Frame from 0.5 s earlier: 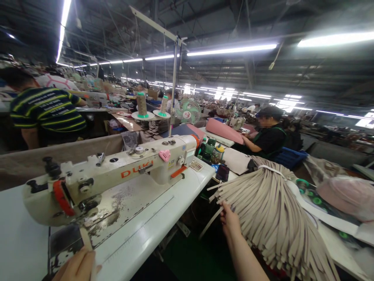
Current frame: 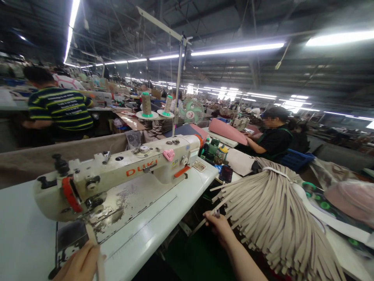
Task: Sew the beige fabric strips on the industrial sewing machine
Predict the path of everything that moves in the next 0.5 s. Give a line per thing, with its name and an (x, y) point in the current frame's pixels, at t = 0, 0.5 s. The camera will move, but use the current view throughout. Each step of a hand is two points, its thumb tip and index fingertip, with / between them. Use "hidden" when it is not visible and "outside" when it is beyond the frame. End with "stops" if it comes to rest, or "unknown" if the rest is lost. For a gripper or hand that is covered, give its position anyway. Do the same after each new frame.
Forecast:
small dark thread snips: (216, 214) (223, 207)
right hand: (210, 206)/(210, 210) (216, 198)/(211, 204)

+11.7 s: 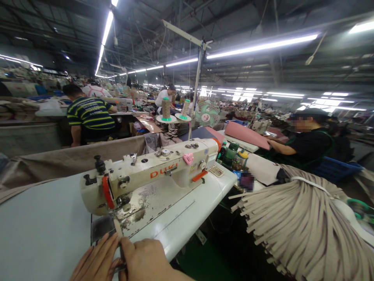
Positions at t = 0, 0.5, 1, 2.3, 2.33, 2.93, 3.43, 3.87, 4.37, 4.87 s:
beige fabric strip: (118, 229) (119, 229) (119, 227) (116, 224) (115, 224) (109, 214) (89, 187) (72, 197) (62, 212) (71, 219)
small dark thread snips: (120, 267) (121, 267) (122, 265) (138, 249) (138, 249) (138, 248) (139, 249) (138, 251) stops
right hand: (118, 274)/(123, 244) (120, 272)/(123, 244) (121, 272)/(122, 242) (143, 245)/(131, 240) (143, 245)/(131, 240) (142, 245)/(132, 240) (145, 245)/(134, 241) stops

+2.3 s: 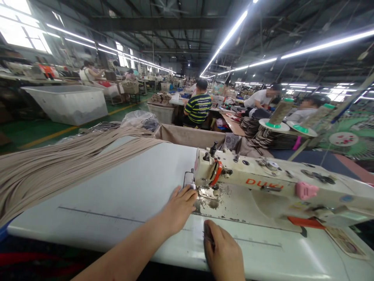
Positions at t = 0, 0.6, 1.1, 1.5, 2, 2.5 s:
beige fabric strip: (197, 198) (195, 188) (190, 160) (181, 161) (176, 168) (178, 175)
left hand: (193, 206)/(200, 195) (194, 194)/(198, 192) (199, 181)/(205, 179) (192, 189)/(193, 190) (191, 195)/(192, 196) (198, 209)/(198, 205)

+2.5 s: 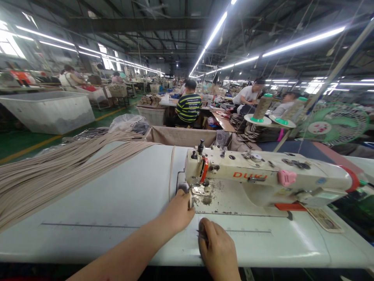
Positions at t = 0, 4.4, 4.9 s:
small dark thread snips: (203, 233) outside outside
right hand: (208, 234)/(201, 222) outside outside

